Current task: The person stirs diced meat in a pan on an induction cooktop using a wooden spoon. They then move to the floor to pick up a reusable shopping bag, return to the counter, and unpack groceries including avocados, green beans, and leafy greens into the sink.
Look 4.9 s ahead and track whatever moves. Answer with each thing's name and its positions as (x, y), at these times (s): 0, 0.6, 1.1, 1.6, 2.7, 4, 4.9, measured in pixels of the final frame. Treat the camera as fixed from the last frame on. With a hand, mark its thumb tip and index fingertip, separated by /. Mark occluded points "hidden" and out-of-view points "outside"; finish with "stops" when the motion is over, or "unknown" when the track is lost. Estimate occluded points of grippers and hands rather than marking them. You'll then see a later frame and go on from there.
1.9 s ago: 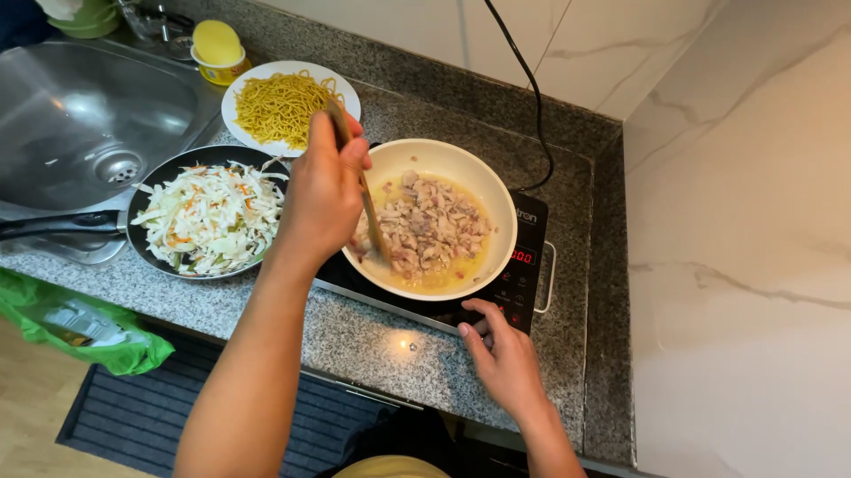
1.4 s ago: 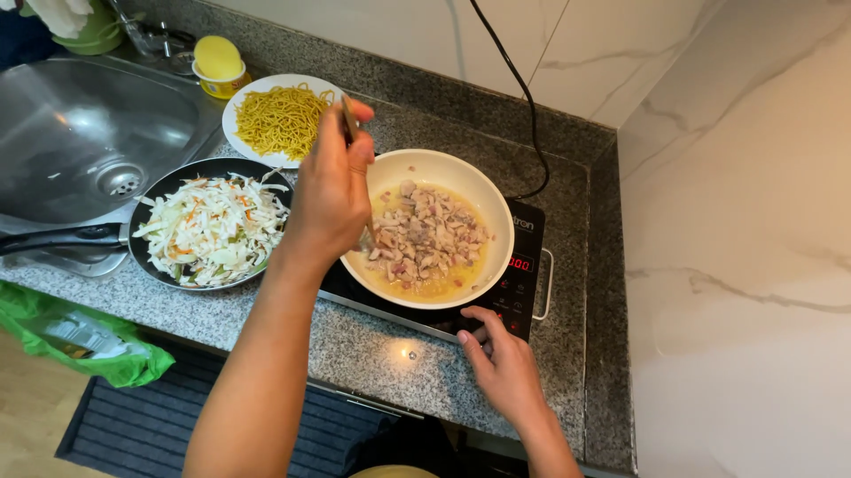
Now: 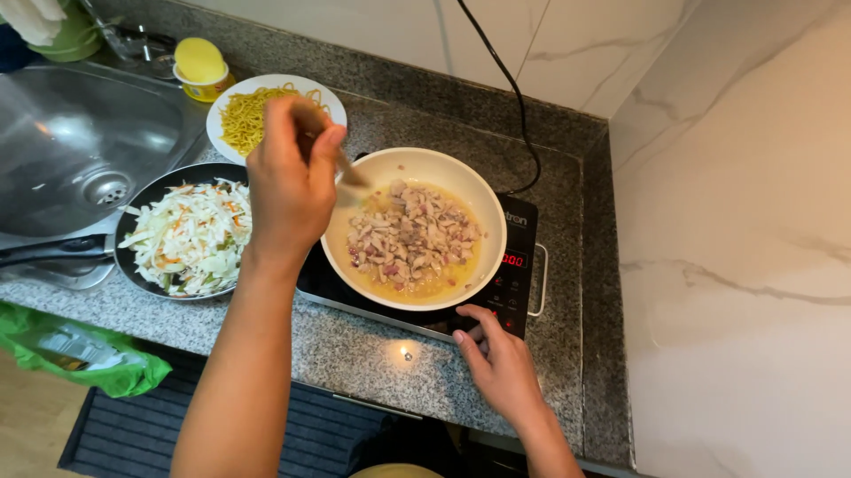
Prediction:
wooden spoon: (339, 159) (371, 165) (409, 178) (415, 196) (330, 185) (381, 181) (363, 235)
left hand: (336, 132)/(318, 116) (358, 157)/(350, 154) (389, 170)/(378, 159) (390, 176)/(388, 164) (295, 176)/(280, 164) (385, 181)/(378, 170) (347, 241)/(324, 226)

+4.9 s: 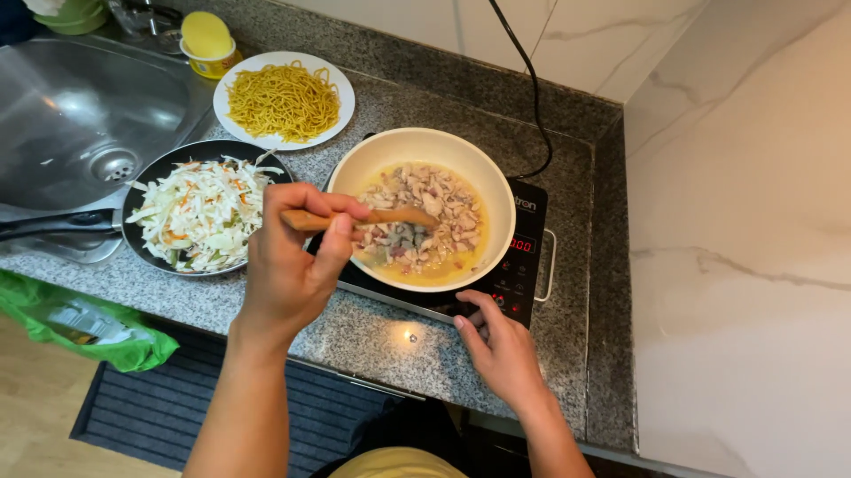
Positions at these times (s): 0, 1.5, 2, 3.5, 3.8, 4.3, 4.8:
wooden spoon: (362, 216) (334, 249) (323, 258) (377, 203) (397, 216) (393, 222) (398, 228)
black induction cooktop: (429, 244) (429, 244) (429, 244) (429, 244) (458, 239) (463, 245) (468, 250)
cream pan with diced meat: (422, 208) (422, 208) (422, 208) (422, 208) (457, 213) (459, 219) (465, 225)
left hand: (345, 222)/(321, 206) (334, 272)/(321, 245) (322, 287)/(304, 259) (358, 250)/(327, 236) (350, 269)/(340, 247) (352, 268)/(349, 255) (356, 274)/(354, 258)
right hand: (460, 324)/(464, 297) (444, 329)/(444, 303) (442, 304)/(442, 292) (534, 329)/(539, 320) (552, 337)/(559, 331) (555, 339)/(555, 333) (557, 347)/(557, 340)

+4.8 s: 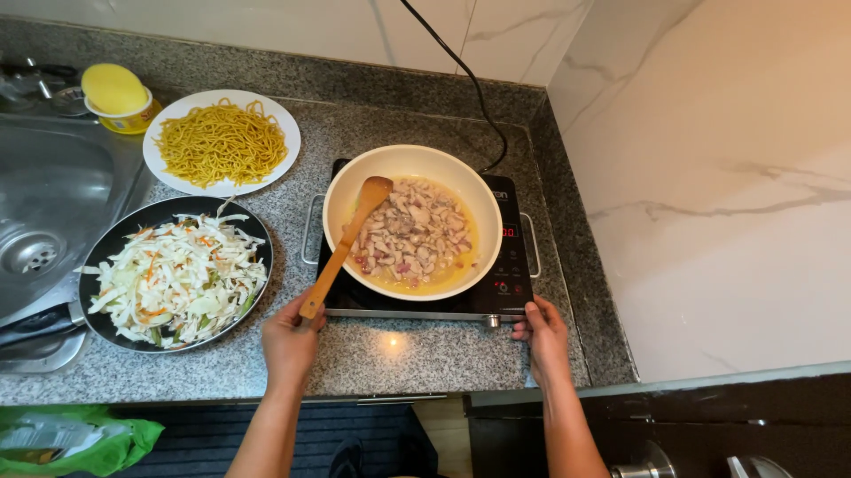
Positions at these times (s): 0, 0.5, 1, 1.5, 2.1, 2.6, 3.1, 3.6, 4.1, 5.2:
wooden spoon: (346, 246) (362, 249) (376, 251) (374, 241) (320, 263) (105, 299) (121, 269) (136, 280) stops
black induction cooktop: (423, 244) (439, 246) (452, 249) (436, 252) stops
cream pan with diced meat: (412, 222) (429, 225) (441, 227) (424, 228) stops
black frying pan with shredded cabbage: (175, 274) (175, 274) (175, 274) (175, 274) (175, 274) (175, 274) (178, 264) (194, 275) (185, 272) (214, 285)
white plate of yellow noodles: (221, 143) (221, 143) (221, 143) (221, 143) (221, 143) (221, 143) (221, 143) (221, 143) (221, 143) (216, 171)
left hand: (321, 307)/(313, 292) (334, 317)/(327, 293) (337, 306)/(340, 292) (360, 299)/(371, 297) (247, 359)/(244, 334) (14, 384)/(47, 385) (2, 317)/(5, 320) outside/(6, 341) (21, 393)/(42, 378) (95, 202)/(92, 187)
right hand: (530, 303)/(528, 297) (547, 306)/(545, 300) (561, 310)/(557, 303) (495, 340)/(496, 333) (361, 331)/(355, 336) (187, 327)/(233, 311) (195, 302)/(240, 280) (214, 304)/(242, 286) (132, 358)/(141, 360) (58, 412)/(124, 368)

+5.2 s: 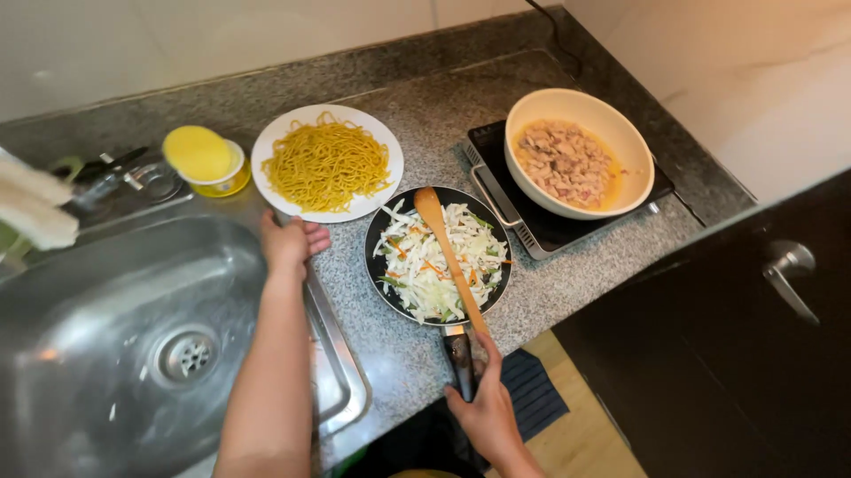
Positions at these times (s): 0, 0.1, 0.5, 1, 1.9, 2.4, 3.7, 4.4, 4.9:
wooden spoon: (453, 266) (453, 266) (453, 266) (453, 266) (453, 266) (405, 245) (435, 266) (475, 280) (580, 235)
black frying pan with shredded cabbage: (439, 256) (433, 253) (418, 248) (396, 246) (382, 240) (409, 251) stops
white plate of yellow noodles: (327, 163) (318, 162) (342, 144) (367, 120) stops
left hand: (296, 221)/(268, 212) (286, 214)/(267, 194) (310, 192)/(289, 172) (327, 187)/(335, 187) (328, 271)/(333, 275) (287, 264)/(291, 247) (430, 410)/(420, 394) (491, 390)/(481, 355) (614, 334)/(595, 290)
right hand: (450, 394)/(483, 334) (445, 391)/(483, 332) (427, 385)/(468, 329) (418, 378)/(455, 315) (418, 355)/(441, 312) (437, 335)/(445, 312) (473, 340)/(478, 320) (538, 420)/(530, 407) (675, 233)/(655, 226)

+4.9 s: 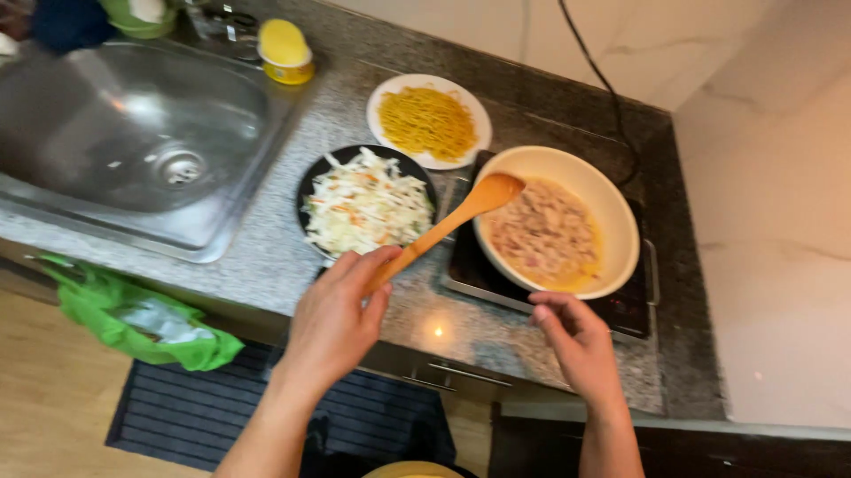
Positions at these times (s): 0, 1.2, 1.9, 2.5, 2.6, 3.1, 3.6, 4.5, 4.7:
wooden spoon: (439, 232) (487, 201) (558, 223) (484, 201) (475, 201) (519, 187) (544, 234) (511, 215) (516, 197)
left hand: (383, 295)/(392, 250) (485, 217)/(486, 223) (553, 230)/(556, 237) (481, 219)/(478, 224) (474, 217)/(472, 220) (522, 201)/(518, 202) (548, 241)/(538, 239) (516, 224)/(512, 232) (519, 202)/(512, 210)
right hand: (541, 313)/(534, 300) (617, 314)/(622, 283) (619, 315)/(627, 282) (612, 314)/(621, 279) (611, 313)/(620, 279) (614, 312)/(618, 281) stops

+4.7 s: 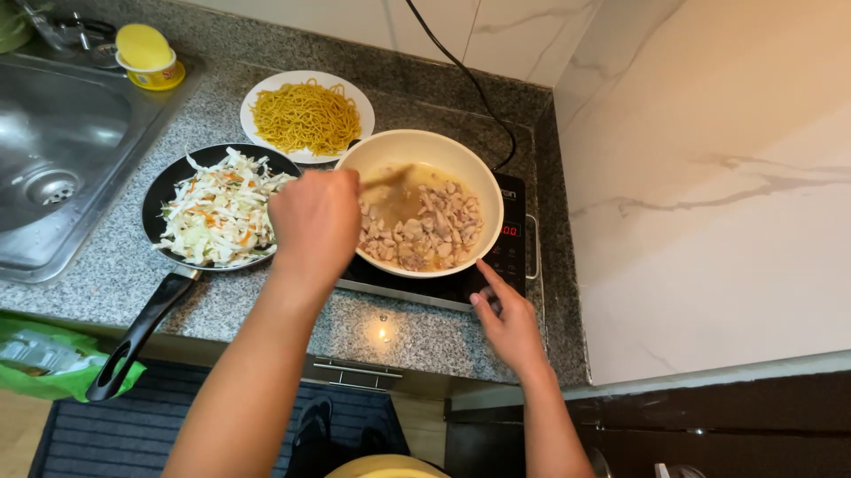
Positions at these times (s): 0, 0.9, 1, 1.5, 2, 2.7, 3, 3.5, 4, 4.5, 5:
wooden spoon: (366, 185) (366, 225) (349, 203) (378, 203) (427, 203) (348, 182) (335, 209) (404, 227) (374, 188) (375, 182) (384, 165)
left hand: (349, 186)/(349, 196) (347, 215)/(347, 224) (329, 191)/(329, 203) (361, 207)/(366, 219) (411, 207)/(413, 207) (313, 163)/(329, 181) (298, 172)/(297, 188) (373, 206)/(373, 213) (341, 190)/(347, 205) (345, 175)/(343, 186) (356, 164)/(362, 169)
right hand: (476, 298)/(479, 263) (476, 299)/(481, 262) (477, 300)/(481, 262) (475, 297)/(480, 260) (475, 299)/(481, 261) (477, 295)/(480, 264) (473, 295)/(473, 290) (474, 291)/(471, 280) (475, 292)/(469, 282) stops

